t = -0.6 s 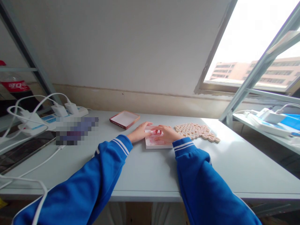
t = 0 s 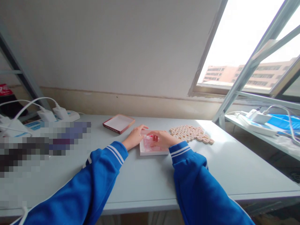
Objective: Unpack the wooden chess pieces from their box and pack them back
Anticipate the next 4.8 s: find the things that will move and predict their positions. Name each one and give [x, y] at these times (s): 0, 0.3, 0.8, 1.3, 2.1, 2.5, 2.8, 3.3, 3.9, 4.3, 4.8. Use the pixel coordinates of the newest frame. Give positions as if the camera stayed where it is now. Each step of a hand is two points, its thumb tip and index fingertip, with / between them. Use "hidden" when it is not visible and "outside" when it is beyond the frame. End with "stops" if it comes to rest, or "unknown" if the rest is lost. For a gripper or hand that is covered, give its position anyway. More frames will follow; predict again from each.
shallow white box base: [154, 145] [154, 145] [155, 146] [155, 146] [157, 152] stops
folded red-printed chessboard sheet: [151, 144] [153, 145] [154, 151] stops
round wooden chess piece: hidden hidden [176, 138] [174, 138] [150, 137] [147, 138] stops
round wooden chess piece: hidden hidden hidden hidden hidden hidden [173, 133] [165, 130] [153, 138] stops
round wooden chess piece: hidden hidden hidden hidden hidden hidden hidden hidden hidden [170, 131] [165, 129]
left hand: [143, 136]/[148, 130] [147, 134]/[148, 128] [146, 138]/[149, 132] [144, 139]/[149, 132] [149, 133]/[152, 131] [152, 139]/[151, 133] [150, 140]/[153, 135] [149, 140]/[153, 133] [153, 146]/[154, 134] [153, 147]/[154, 134] [154, 141]/[153, 133]
right hand: [151, 145]/[146, 136] [151, 144]/[147, 136] [177, 141]/[175, 136] [174, 138]/[175, 137] [151, 139]/[149, 137] [173, 134]/[172, 132] [174, 133]/[173, 131] [165, 133]/[164, 131] [157, 138]/[156, 137] [171, 131]/[170, 130] [165, 130]/[165, 129]

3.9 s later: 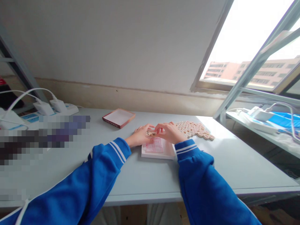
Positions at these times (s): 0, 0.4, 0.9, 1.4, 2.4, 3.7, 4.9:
round wooden chess piece: hidden [171, 126] [166, 124] [160, 134] stops
round wooden chess piece: hidden hidden hidden hidden hidden [178, 137] [165, 134]
left hand: [154, 141]/[155, 129] [154, 142]/[155, 129] [155, 136]/[153, 128] [154, 134]/[154, 127] [156, 135]/[156, 131] [148, 130]/[148, 130] [148, 130]/[146, 132]
right hand: [158, 133]/[156, 132] [172, 127]/[171, 125] [166, 125]/[166, 124] [161, 136]/[159, 134] [160, 138]/[161, 135] [179, 140]/[176, 136] [170, 132]/[169, 133]

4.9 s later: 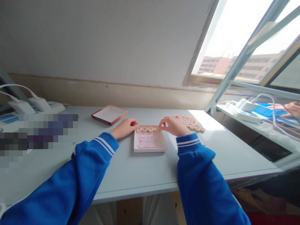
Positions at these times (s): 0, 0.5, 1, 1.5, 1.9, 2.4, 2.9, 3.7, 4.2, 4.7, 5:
round wooden chess piece: hidden [173, 130] [161, 126] [140, 134] hidden hidden hidden [135, 134] stops
round wooden chess piece: hidden hidden hidden hidden [170, 129] [150, 129] [148, 133] [145, 135] stops
left hand: [139, 126]/[138, 128] [138, 125]/[137, 127] [139, 124]/[138, 126] [141, 125]/[139, 128] [144, 134]/[141, 127] [144, 136]/[141, 129] [143, 136]/[142, 129] [140, 130]/[141, 127] [140, 129]/[140, 127] [139, 124]/[139, 127] [139, 125]/[139, 128]
right hand: [162, 126]/[161, 127] [175, 132]/[174, 128] [162, 129]/[162, 125] [143, 136]/[142, 134] [168, 126]/[168, 124] [151, 132]/[149, 129] [147, 136]/[151, 135] [171, 124]/[171, 122] [171, 126]/[170, 123] [170, 128]/[169, 124] [166, 127]/[165, 125]

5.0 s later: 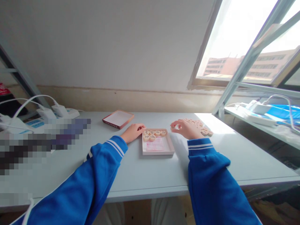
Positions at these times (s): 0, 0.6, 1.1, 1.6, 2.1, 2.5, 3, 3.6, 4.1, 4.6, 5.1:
shallow white box base: [157, 142] [157, 142] [157, 142] [158, 142] [153, 140] [154, 140] [154, 140] [152, 139] [152, 135] stops
round wooden chess piece: [152, 138] [152, 138] [153, 136] [144, 135] stops
round wooden chess piece: [172, 128] [161, 134] [158, 135] [150, 135] stops
round wooden chess piece: hidden hidden hidden [174, 126] [161, 132] [161, 134] [157, 133] stops
round wooden chess piece: hidden hidden hidden hidden hidden hidden hidden [187, 132] [160, 127] [142, 136] [141, 137]
left hand: [146, 128]/[146, 131] [147, 130]/[146, 131] [151, 137]/[148, 132] [147, 131]/[147, 131] [143, 127]/[143, 128] [143, 127]/[143, 129] [144, 127]/[143, 128] [140, 126]/[141, 126] [140, 124]/[141, 125] [145, 133]/[142, 121] [144, 134]/[143, 123]
right hand: [172, 130]/[171, 128] [160, 139]/[158, 137] [162, 135]/[161, 136] [173, 126]/[172, 126] [162, 136]/[161, 133] [162, 138]/[160, 135] [169, 128]/[168, 130] [186, 134]/[186, 131] [161, 130]/[160, 127] [162, 127]/[162, 127] [182, 129]/[182, 127]

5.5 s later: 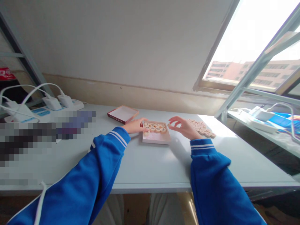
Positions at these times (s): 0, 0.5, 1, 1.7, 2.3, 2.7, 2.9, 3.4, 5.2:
round wooden chess piece: [170, 124] [153, 134] [152, 133] hidden hidden hidden hidden [152, 132] [152, 132]
round wooden chess piece: hidden [183, 126] [183, 127] [169, 127] [159, 133] stops
round wooden chess piece: hidden hidden hidden hidden hidden hidden [182, 126] [169, 127] [164, 133]
left hand: [149, 130]/[148, 121] [152, 131]/[147, 118] [154, 134]/[148, 120] [153, 131]/[148, 120] [152, 132]/[149, 121] [153, 131]/[148, 120] [153, 130]/[148, 120] [152, 130]/[148, 121] [149, 126]/[147, 121]
right hand: [170, 127]/[170, 123] [158, 134]/[158, 134] [184, 127]/[182, 125] [168, 129]/[168, 126] [163, 135]/[161, 135] [167, 126]/[165, 125] [180, 124]/[178, 121] [169, 129]/[168, 126] [187, 131]/[188, 131]

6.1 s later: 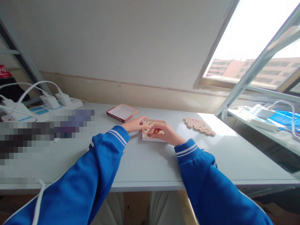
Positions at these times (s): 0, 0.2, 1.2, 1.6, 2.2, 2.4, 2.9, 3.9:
round wooden chess piece: hidden hidden [184, 127] [157, 131] [153, 136] stops
round wooden chess piece: hidden hidden hidden hidden hidden hidden [183, 125] [161, 136]
left hand: [150, 128]/[148, 119] [150, 128]/[149, 119] [150, 133]/[147, 117] [150, 133]/[147, 117] [152, 133]/[148, 117] [153, 135]/[147, 117] [153, 135]/[147, 118] [148, 125]/[147, 119]
right hand: [151, 136]/[150, 134] [152, 134]/[152, 134] [182, 125]/[182, 124] [156, 136]/[155, 133] [156, 134]/[159, 138] [173, 122]/[173, 122] [183, 125]/[182, 125] [161, 136]/[164, 137]

